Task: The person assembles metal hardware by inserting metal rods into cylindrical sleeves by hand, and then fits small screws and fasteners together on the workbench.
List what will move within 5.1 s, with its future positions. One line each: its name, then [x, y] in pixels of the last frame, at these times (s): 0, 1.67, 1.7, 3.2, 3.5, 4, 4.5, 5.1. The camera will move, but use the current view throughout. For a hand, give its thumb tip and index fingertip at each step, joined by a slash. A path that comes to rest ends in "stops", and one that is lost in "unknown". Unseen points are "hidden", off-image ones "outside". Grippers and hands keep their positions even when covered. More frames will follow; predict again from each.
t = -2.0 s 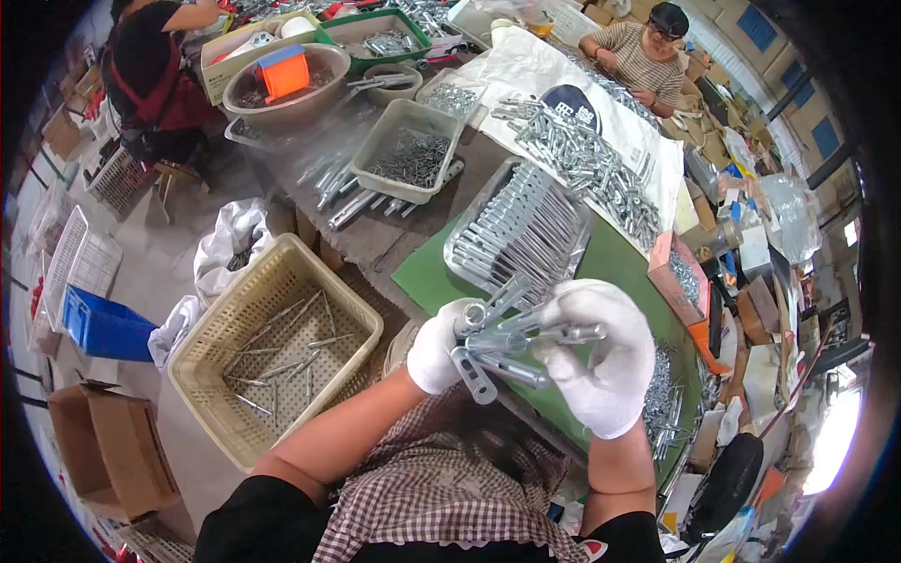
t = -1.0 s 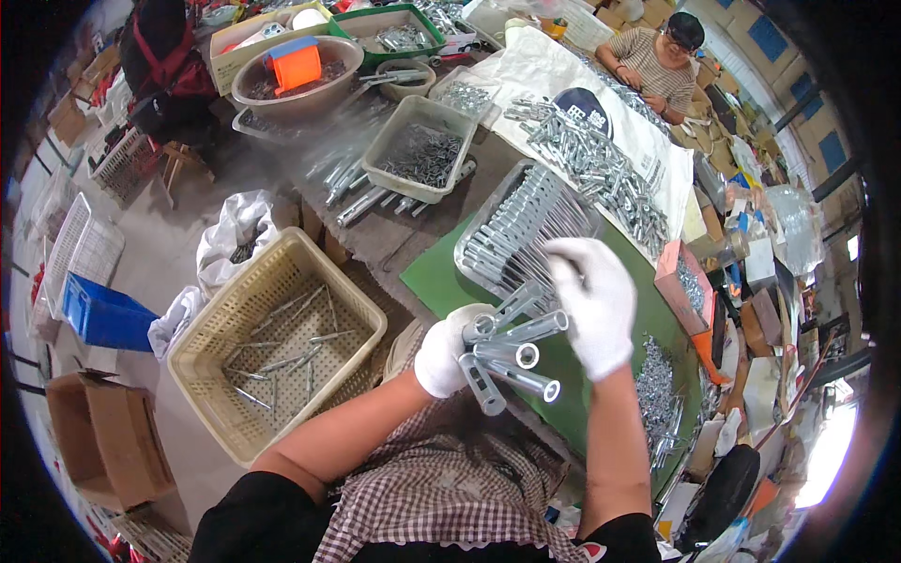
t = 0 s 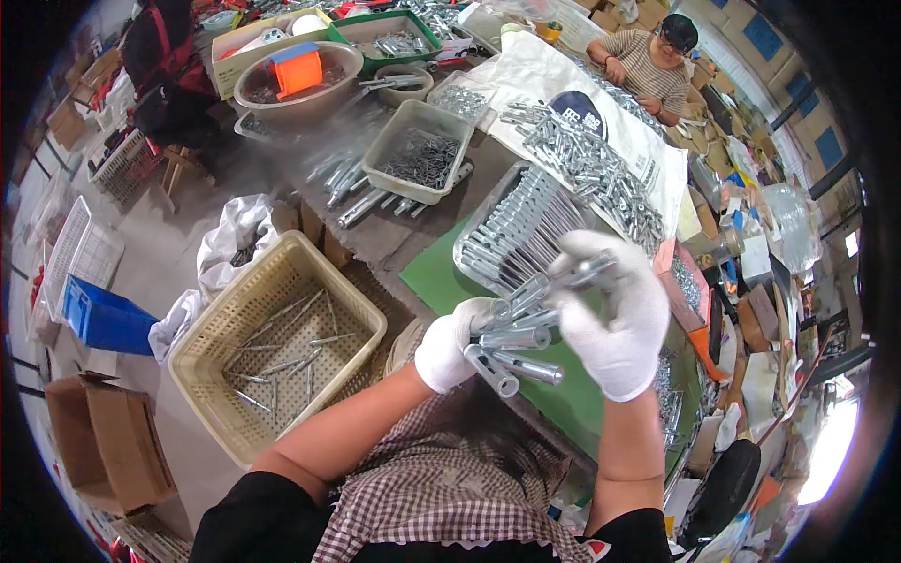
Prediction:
bunch of metal sleeves: [510, 339] [492, 325] [494, 324] [484, 302] [482, 299] [450, 287] [479, 287] [478, 294]
metal rod with thick end: hidden hidden hidden [562, 314] [537, 320] hidden hidden hidden
metal rod with thick end: hidden hidden hidden hidden hidden hidden [606, 253] [512, 295]
left hand: [486, 316]/[499, 314] [492, 343]/[480, 302] [493, 344]/[480, 302] [501, 326]/[478, 285] [494, 312]/[482, 277] [479, 320]/[446, 279] [497, 324]/[468, 274] [504, 314]/[476, 278]
right hand: [559, 297]/[566, 244] [515, 252]/[525, 242] [515, 252]/[525, 243] [545, 339]/[560, 268] [557, 339]/[545, 285] [518, 248]/[528, 236] [621, 244]/[643, 189] [509, 324]/[497, 261]

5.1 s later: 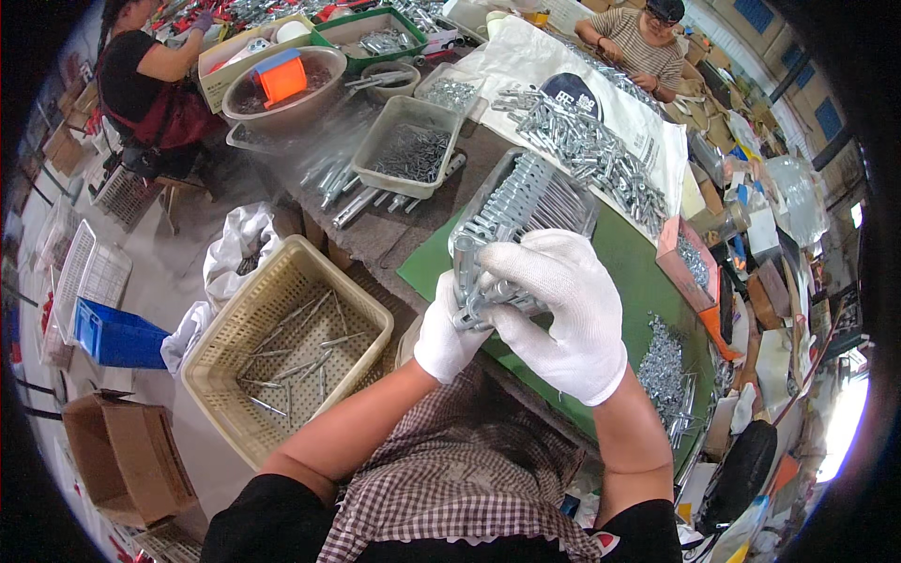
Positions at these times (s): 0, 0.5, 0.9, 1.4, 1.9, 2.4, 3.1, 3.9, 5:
bunch of metal sleeves: [476, 286] [485, 275] [548, 301] [617, 356] [636, 264] [626, 274] [622, 241] [630, 253] [630, 253]
left hand: [505, 305]/[475, 269] [504, 299]/[474, 266] [542, 320]/[526, 292] [609, 396]/[628, 357] [628, 274]/[654, 252] [617, 298]/[647, 257] [607, 244]/[645, 234] [533, 464]/[544, 463] [544, 467]/[557, 467]
right hand: [500, 316]/[480, 252] [535, 294]/[533, 230] [534, 373]/[622, 264] [604, 369]/[656, 318] [626, 438]/[649, 425] [620, 431]/[632, 424] [597, 524]/[606, 519] outside outside

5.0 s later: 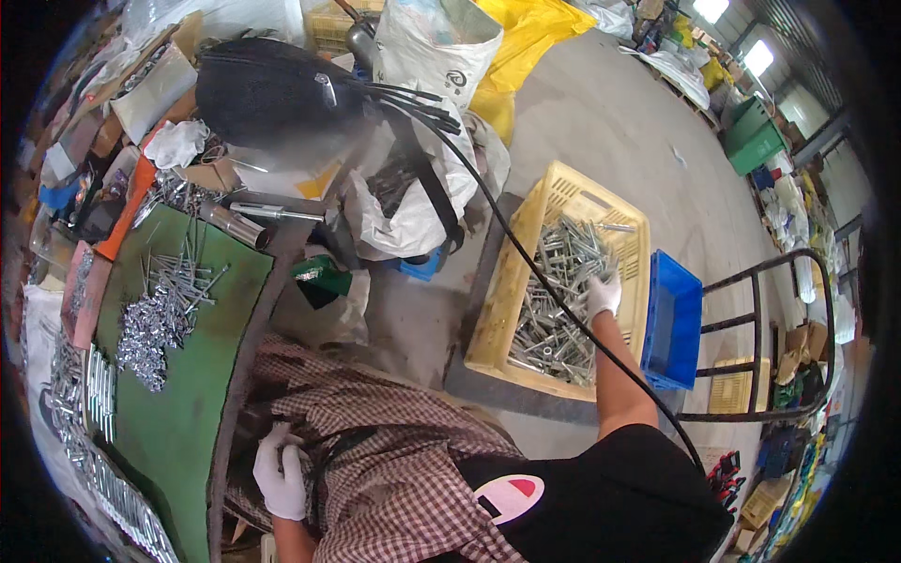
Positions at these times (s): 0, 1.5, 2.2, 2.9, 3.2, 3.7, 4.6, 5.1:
left hand: [288, 447]/[285, 428] [298, 409]/[318, 395] [316, 406]/[317, 387] [322, 399]/[324, 384] [327, 396]/[328, 382] [334, 406]/[342, 387] [319, 409]/[330, 386] [328, 409]/[335, 393]
right hand: [591, 276]/[596, 274] [306, 371]/[288, 326] [520, 273]/[520, 267] [544, 264]/[553, 259] [538, 270]/[549, 265] [578, 264]/[563, 270] [535, 272]/[530, 276] [544, 253]/[531, 258]

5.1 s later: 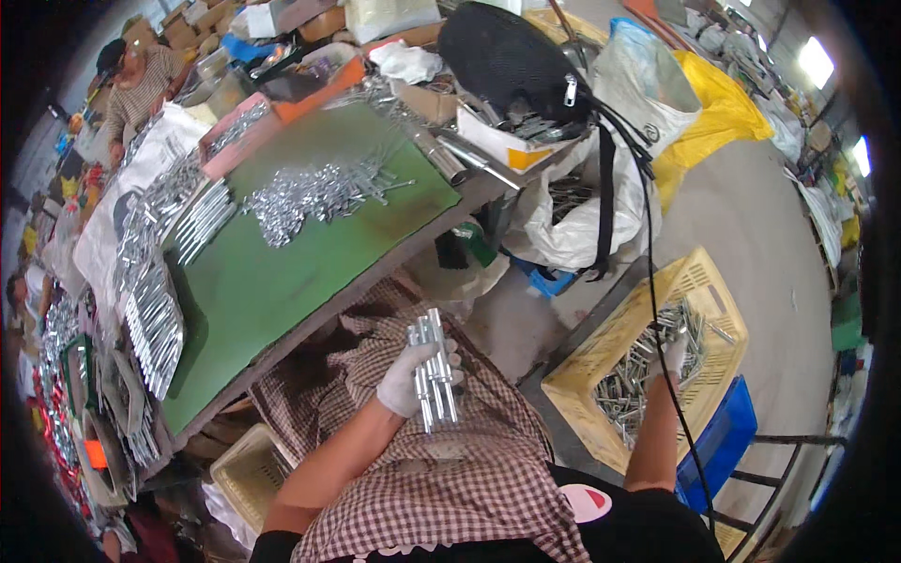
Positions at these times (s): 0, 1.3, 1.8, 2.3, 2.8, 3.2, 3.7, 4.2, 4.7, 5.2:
bunch of metal sleeves: [432, 369] [263, 285] [247, 372] [258, 399] [239, 362] [244, 351] [251, 348] [243, 358] [239, 354] [219, 358]
metal rod with thick end: hidden hidden hidden hidden hidden hidden [110, 301] [142, 350] hidden hidden
left hand: [436, 345]/[449, 337] [310, 306]/[274, 275] [261, 366]/[234, 357] [232, 398]/[247, 390] [221, 369]/[230, 364] [255, 367]/[231, 349] [260, 361]/[230, 348] [243, 364]/[231, 355] [245, 369]/[228, 350] [223, 364]/[210, 354]
right hand: [678, 332]/[664, 330] [228, 307]/[216, 290] [259, 195]/[255, 189] [293, 206]/[290, 204] [174, 324]/[172, 318] [182, 324]/[177, 312] [110, 303]/[96, 287] [151, 351]/[130, 349] [170, 316]/[168, 310] [165, 320]/[161, 310]

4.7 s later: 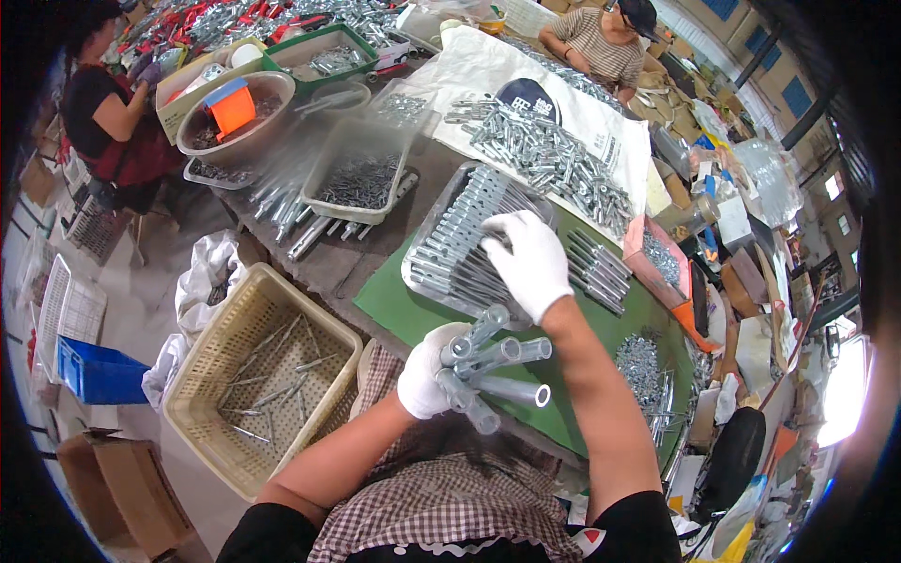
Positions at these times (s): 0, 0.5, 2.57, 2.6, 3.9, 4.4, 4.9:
bunch of metal sleeves: [486, 366] [480, 351] [480, 356] [479, 357] [470, 346] stops
left hand: [476, 384]/[475, 338] [480, 365]/[471, 327] [467, 352]/[469, 336] [468, 355]/[471, 337] [448, 331]/[459, 335] [457, 334]/[468, 340] [470, 371]/[447, 322]
right hand: [491, 243]/[491, 231] [483, 234]/[487, 216] [479, 236]/[486, 221] [478, 236]/[485, 221] [545, 325]/[572, 274] [540, 326]/[554, 276] [498, 231]/[500, 218]

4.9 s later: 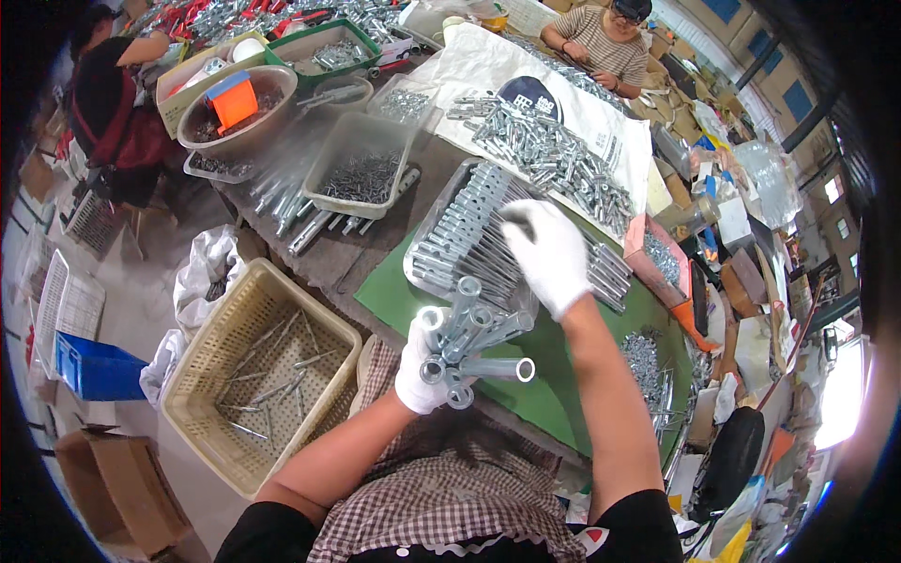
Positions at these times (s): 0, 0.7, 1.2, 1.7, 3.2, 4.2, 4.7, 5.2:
bunch of metal sleeves: [469, 342] [492, 334] [487, 349] [493, 353] [482, 358] [465, 321] [460, 322] [474, 325]
metal rod with thick end: hidden [569, 189] [515, 306] [514, 312] hidden hidden hidden hidden
metal rod with thick end: hidden hidden hidden hidden hidden [572, 341] [534, 346] hidden
left hand: [474, 368]/[452, 318] [481, 361]/[462, 313] [468, 331]/[477, 321] [498, 377]/[482, 313] [475, 386]/[463, 330] [472, 364]/[465, 313] [470, 360]/[468, 309] [474, 368]/[454, 309]
right hand: [507, 228]/[508, 215] [559, 207]/[578, 153] [514, 330]/[501, 261] [520, 324]/[508, 283] [487, 213]/[493, 204] [552, 361]/[569, 300] [529, 359]/[531, 323] [494, 214]/[499, 201]

